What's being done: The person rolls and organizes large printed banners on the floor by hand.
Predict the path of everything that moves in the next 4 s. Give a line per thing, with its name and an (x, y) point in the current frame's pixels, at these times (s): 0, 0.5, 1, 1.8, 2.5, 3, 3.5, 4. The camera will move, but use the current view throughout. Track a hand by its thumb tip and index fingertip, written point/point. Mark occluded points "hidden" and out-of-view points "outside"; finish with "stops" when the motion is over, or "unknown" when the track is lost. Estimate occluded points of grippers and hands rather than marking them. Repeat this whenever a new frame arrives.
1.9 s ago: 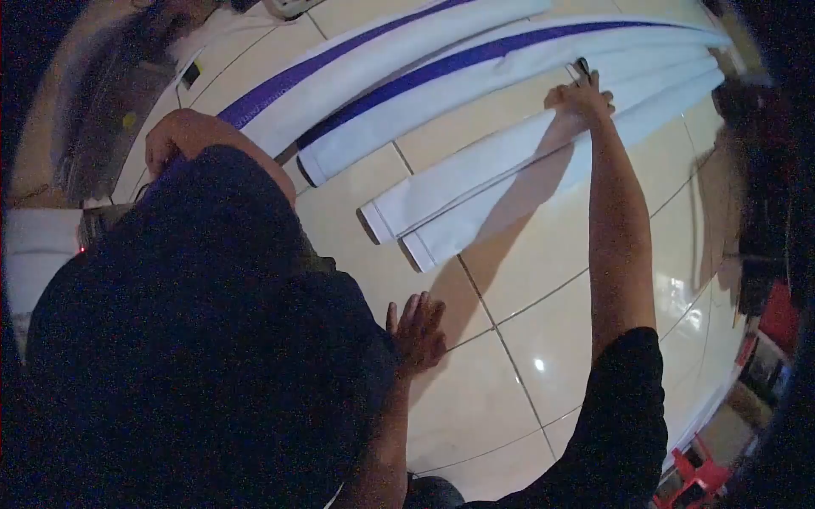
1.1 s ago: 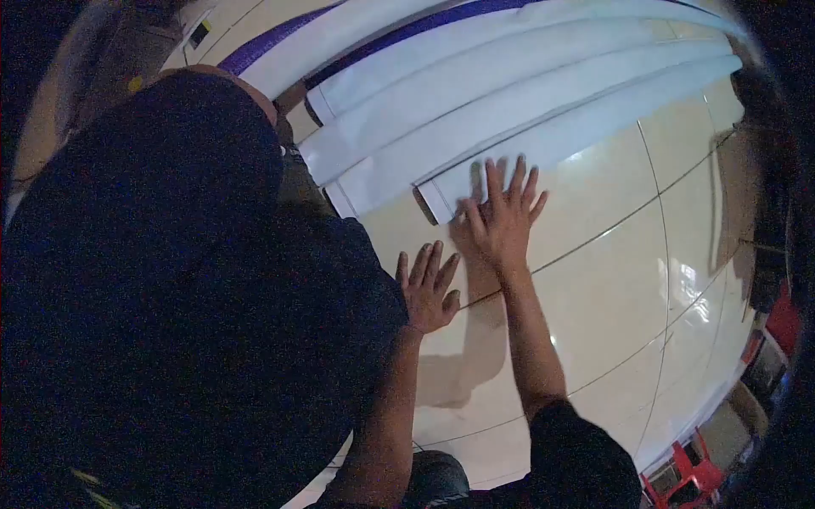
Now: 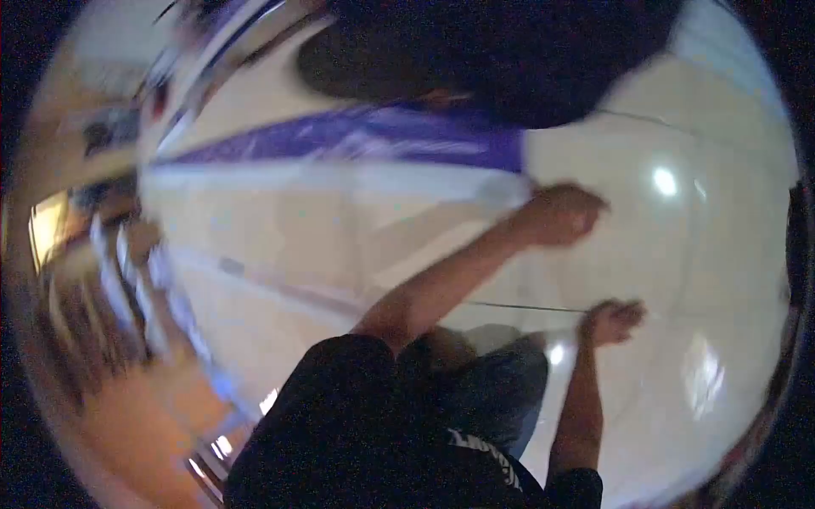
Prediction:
white rolled banner: (274, 288) (274, 288) (272, 298) (366, 330) (432, 313) (490, 294) (548, 267) (659, 256)
left hand: (582, 218)/(593, 205) (324, 340)/(308, 327) (312, 329)/(297, 318) (326, 332)/(320, 316) (338, 312)/(328, 293) (476, 303)/(475, 279) (431, 324)/(435, 298) (657, 174)/(672, 145)
right hand: (613, 300)/(639, 304) (633, 273)/(642, 265) (468, 354)/(478, 333) (552, 386)/(554, 375) (568, 322)/(591, 310) (614, 339)/(636, 346) (620, 349)/(641, 354) (629, 336)/(651, 341)

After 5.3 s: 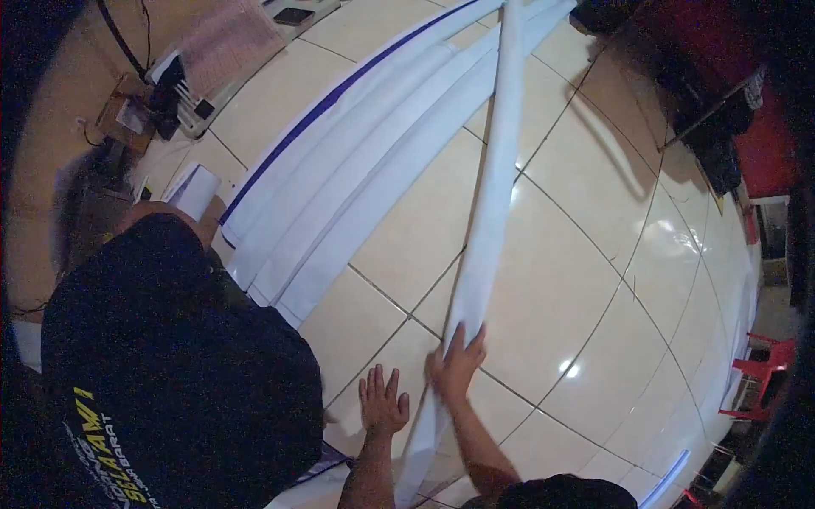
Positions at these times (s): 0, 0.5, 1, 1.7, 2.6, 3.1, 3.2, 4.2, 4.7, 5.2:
white rolled banner: (481, 261) (525, 133) (472, 104) (362, 139) hidden hidden hidden hidden hidden hidden
purple and white printed banner: (312, 481) (312, 481) (312, 481) (312, 481) (312, 481) (312, 481) (312, 481) outside outside outside
left hand: (405, 394)/(394, 371) (405, 397)/(394, 371) (406, 397)/(393, 371) (410, 397)/(391, 372) (403, 426)/(393, 409) outside outside outside outside outside
right hand: (442, 345)/(469, 317) (498, 230)/(527, 204) (415, 199)/(464, 168) (261, 249)/(260, 213) (524, 429)/(547, 418) (493, 384)/(486, 376) (428, 446)/(414, 438) outside outside outside

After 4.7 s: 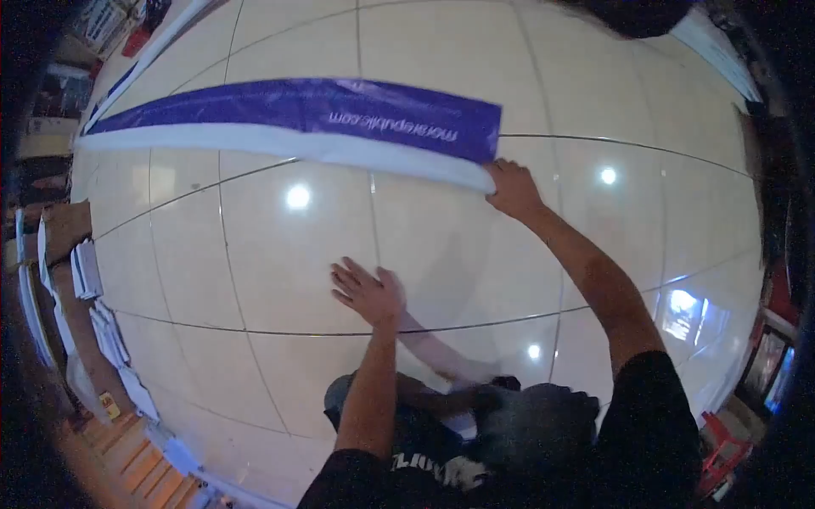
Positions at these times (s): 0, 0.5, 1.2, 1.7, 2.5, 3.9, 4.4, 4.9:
purple and white printed banner: (280, 121) (297, 196) (310, 391) (268, 508) outside (662, 438) (699, 376) (718, 328)
left hand: (382, 269)/(345, 260) (472, 228)/(494, 184) (421, 328)/(425, 307) (544, 470)/(568, 460) (619, 494)/outside unknown
right hand: (485, 194)/(486, 169) (526, 357)/(533, 330) (480, 375)/(477, 347) (528, 433)/(539, 388) (679, 500)/(710, 473) (713, 376)/(715, 369) unknown

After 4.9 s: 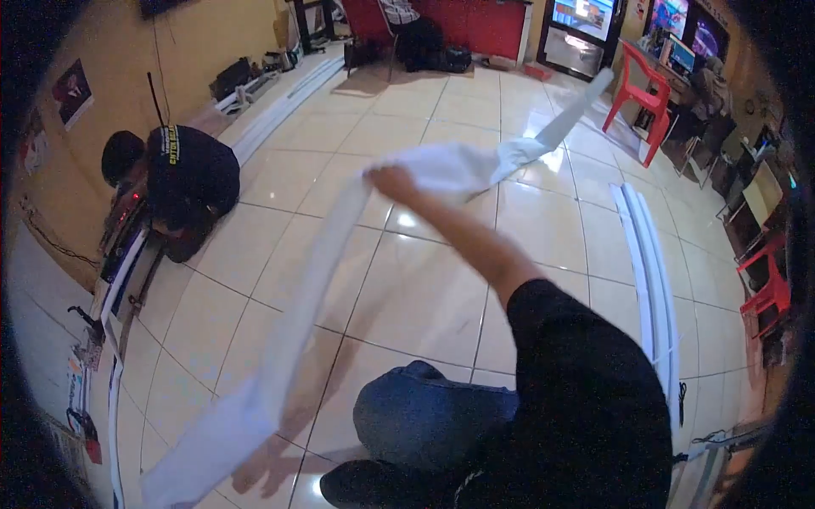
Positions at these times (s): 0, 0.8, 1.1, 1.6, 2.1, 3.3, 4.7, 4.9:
purple and white printed banner: (369, 191) (300, 366) (308, 399) (372, 342) (370, 358) (305, 426) (309, 388) (338, 389)
left hand: (148, 502)/outside (267, 453)/(262, 449) (248, 497)/(242, 494) (322, 440)/(308, 423) (278, 462)/(258, 433) (301, 473)/(301, 475) (248, 451)/(236, 455) (269, 500)/outside
right hand: (367, 214)/(361, 206) (395, 266)/(374, 248) (406, 306)/(392, 302) (433, 292)/(413, 276) (415, 334)/(386, 328) (376, 349)/(350, 348) (367, 320)/(345, 312) (402, 280)/(387, 278)

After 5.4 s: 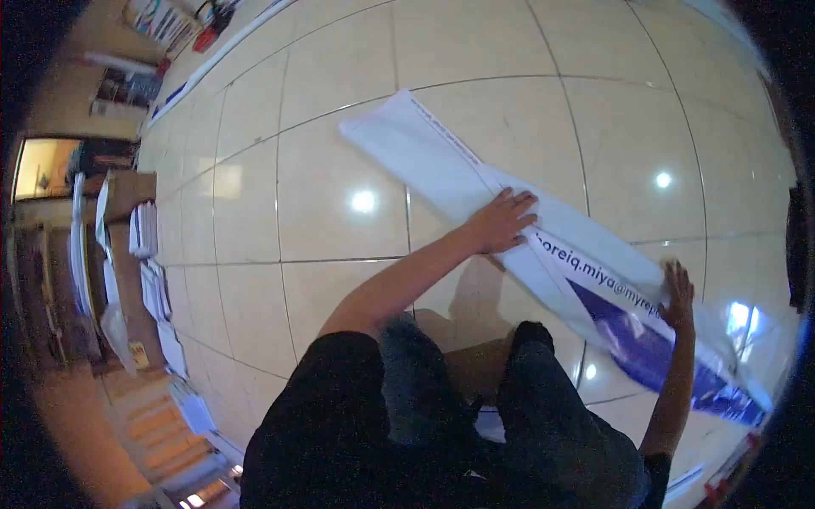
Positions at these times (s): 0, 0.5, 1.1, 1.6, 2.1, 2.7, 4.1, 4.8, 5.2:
purple and white printed banner: (599, 286) (578, 292) (622, 287) (501, 257) (416, 198) (503, 197) (551, 218) (556, 216) (539, 206)
left hand: (523, 240)/(532, 215) (342, 230)/(342, 213) (475, 276)/(482, 268) (310, 215)/(300, 195) (409, 258)/(395, 228) (466, 255)/(457, 220) (487, 288)/(494, 278) (494, 289)/(509, 280) (527, 302)/(535, 288)
right hand: (662, 305)/(674, 267) (670, 310)/(683, 281) (578, 264)/(579, 237) (648, 342)/(672, 308) (620, 275)/(615, 251) (668, 240)/(670, 221) (553, 341)/(561, 301) (680, 377)/(684, 365) (683, 391)/(697, 377)

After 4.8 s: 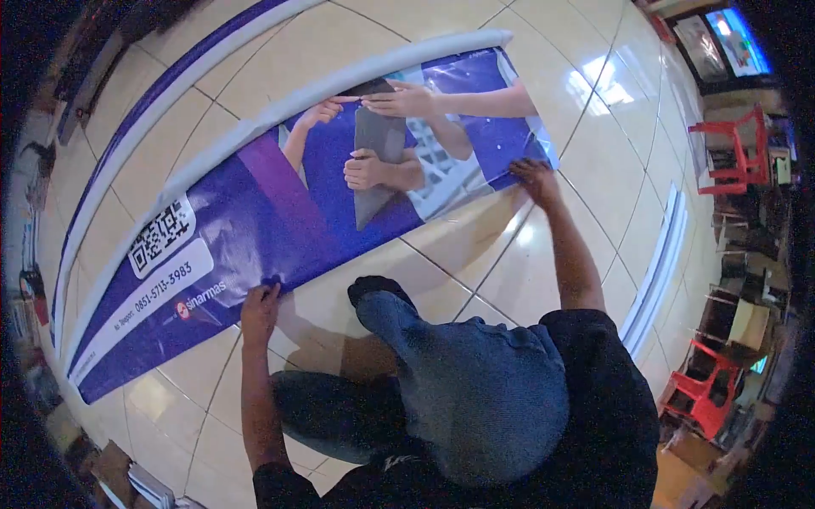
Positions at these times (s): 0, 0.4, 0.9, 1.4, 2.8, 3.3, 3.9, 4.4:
purple and white printed banner: (242, 223) (236, 226) (238, 228) (242, 231) (242, 233) (237, 225) (266, 215) (256, 222)
left hand: (274, 302)/(275, 286) (293, 289)/(289, 274) (359, 259)/(364, 251) (362, 244)/(358, 245) (351, 263)/(346, 245) (334, 225)/(334, 227) (257, 302)/(256, 291) (254, 299)/(251, 292)
right hand: (519, 180)/(511, 169) (542, 183)/(542, 160) (501, 190)/(493, 181) (552, 156)/(553, 147) (495, 167)/(499, 166) (445, 174)/(431, 159) (502, 161)/(495, 151) (439, 175)/(430, 167)

